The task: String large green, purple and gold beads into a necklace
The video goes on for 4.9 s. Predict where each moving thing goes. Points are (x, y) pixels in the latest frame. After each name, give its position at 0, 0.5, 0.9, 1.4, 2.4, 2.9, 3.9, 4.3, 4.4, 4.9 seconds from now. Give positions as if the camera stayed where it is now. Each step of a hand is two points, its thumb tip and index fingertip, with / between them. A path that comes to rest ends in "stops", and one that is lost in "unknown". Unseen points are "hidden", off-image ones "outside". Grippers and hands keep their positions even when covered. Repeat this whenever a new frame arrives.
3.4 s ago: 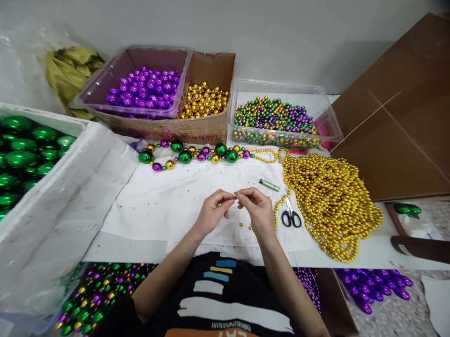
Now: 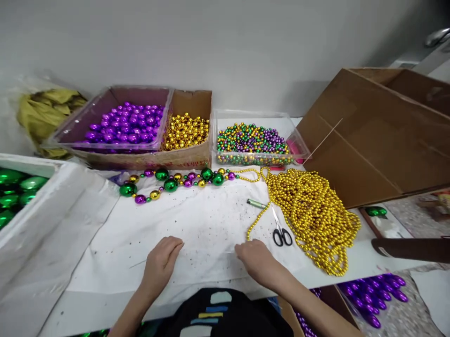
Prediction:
short gold bead strand with thread: (257, 219) (266, 230) stops
left hand: (182, 246)/(184, 249) (194, 255)/(204, 253) (176, 231)/(180, 224) (181, 215)/(183, 213) (213, 196)/(216, 202) (216, 187)/(219, 195) (234, 169)/(234, 175) (222, 174)/(224, 180) (219, 176)/(222, 181) (218, 182)/(221, 185)
right hand: (241, 253)/(239, 257) (253, 164)/(249, 167) (244, 140)/(246, 139) (244, 145)/(243, 144) (253, 144)/(252, 144) (248, 143)/(246, 144) (240, 150)/(236, 151) (235, 149)/(236, 152) (233, 152)/(236, 153) (236, 152)/(237, 150)

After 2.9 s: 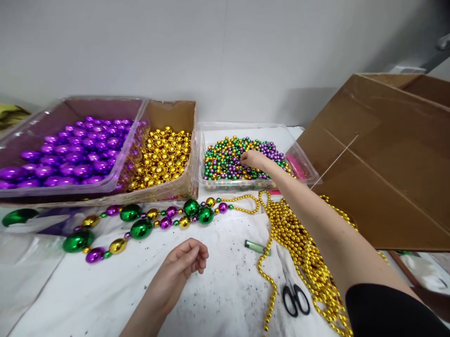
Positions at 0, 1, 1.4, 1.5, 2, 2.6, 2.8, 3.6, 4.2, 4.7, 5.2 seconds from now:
handful of small purple beads: hidden hidden hidden hidden (231, 170) (216, 240) (214, 240) (210, 259) stops
left hand: (199, 245)/(205, 253) (225, 213)/(226, 219) (209, 216)/(212, 223) (206, 218)/(210, 224) (204, 225)/(209, 230) (207, 218)/(221, 214) (205, 220)/(220, 215) (221, 244)/(221, 246) stops
right hand: (243, 162)/(240, 164) (233, 171)/(229, 171) (227, 170)/(229, 173) (225, 174)/(228, 175) (228, 176)/(229, 173) (224, 218)/(218, 213) (239, 186)/(238, 184) (243, 181)/(240, 179) (240, 174)/(233, 175) (237, 168)/(237, 171) (231, 168)/(229, 170)

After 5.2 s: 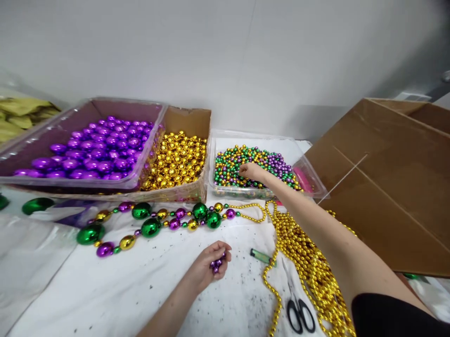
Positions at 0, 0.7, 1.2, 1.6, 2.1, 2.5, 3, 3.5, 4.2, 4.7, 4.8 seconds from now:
handful of small gold beads: hidden hidden (249, 173) (240, 178) (252, 179) (242, 250) (239, 258) (237, 266) stops
left hand: (226, 248)/(228, 250) (226, 249)/(228, 250) (225, 250)/(228, 251) (225, 250)/(228, 251) (220, 245)/(224, 245) (211, 242)/(221, 240) (223, 260)/(229, 255) (240, 283)/(240, 256) (234, 276)/(236, 258) (219, 244)/(225, 241) (212, 226)/(225, 230)
right hand: (240, 175)/(238, 177) (238, 186)/(236, 185) (241, 168)/(242, 170) (237, 190)/(239, 186) (249, 174)/(245, 173) (254, 228)/(237, 229) (227, 260)/(219, 254) (248, 181)/(244, 180) (229, 174)/(232, 176) (233, 163)/(237, 167) (231, 168)/(234, 172)

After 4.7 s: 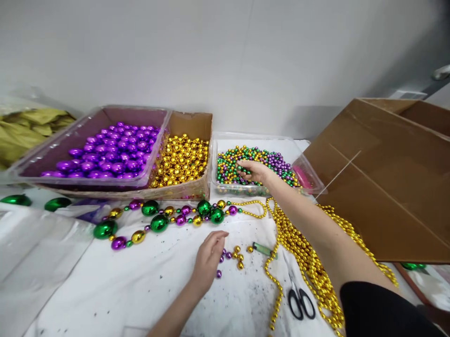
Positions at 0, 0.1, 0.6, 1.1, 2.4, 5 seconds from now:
handful of small green beads: (244, 171) (244, 174) (227, 233) (228, 245) hidden (235, 244)
left hand: (223, 235)/(229, 234) (216, 220)/(229, 223) (217, 216)/(230, 215) (235, 235)/(236, 231) (234, 233)/(237, 236) (201, 262)/(208, 255)
right hand: (235, 162)/(239, 165) (232, 166)/(236, 170) (251, 237)/(252, 246) unknown

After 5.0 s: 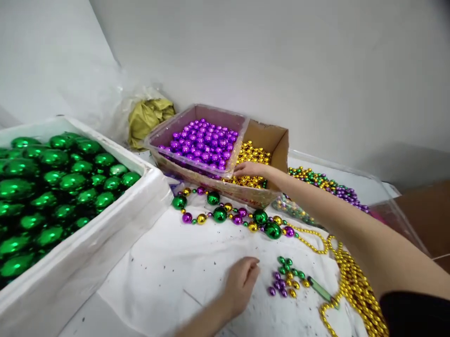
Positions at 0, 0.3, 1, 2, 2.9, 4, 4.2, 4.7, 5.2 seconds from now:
handful of large gold beads: hidden hidden (260, 172) (320, 294) (302, 259) stops
handful of large gold beads: hidden hidden hidden hidden (285, 182) (273, 253) stops
left hand: (257, 267)/(260, 264) (256, 270)/(261, 269) (250, 246)/(252, 245) (254, 187)/(254, 190) (295, 201)/(295, 192) (270, 173)/(269, 174) (244, 160)/(245, 162) (208, 161)/(211, 153) (210, 166)/(207, 161)
right hand: (230, 176)/(230, 174) (229, 191)/(224, 188) (254, 174)/(242, 167) (322, 294)/(314, 276) (338, 251)/(328, 241) (314, 235)/(305, 230) (300, 212)/(291, 210) (215, 159)/(214, 150) (218, 164)/(215, 160)

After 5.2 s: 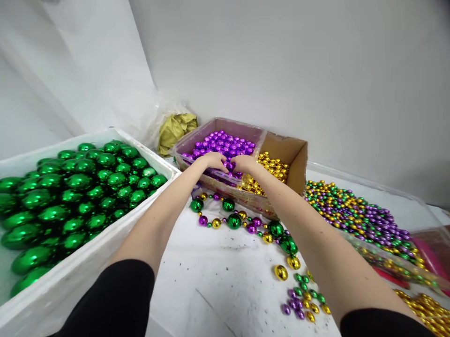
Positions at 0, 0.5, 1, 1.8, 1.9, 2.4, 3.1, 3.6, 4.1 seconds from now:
handful of large purple beads: hidden (245, 147) (262, 175) (344, 270) (340, 269) (296, 262) hidden hidden hidden
handful of large purple beads: hidden (220, 153) (223, 157) (288, 264) (289, 268) (281, 262) (268, 285) stops
left hand: (226, 172)/(224, 167) (230, 158)/(224, 156) (237, 160)/(229, 158) (300, 278)/(293, 258) (299, 277)/(293, 260) (290, 276)/(281, 247) (79, 223)/(87, 215) (103, 156)/(97, 152) (122, 172)/(111, 164)
right hand: (235, 171)/(231, 167) (234, 141)/(239, 141) (257, 168)/(257, 171) (333, 265)/(331, 257) (330, 266)/(327, 256) (302, 270)/(300, 252) (148, 206)/(144, 209) (149, 189)/(152, 186) (152, 194)/(152, 186)

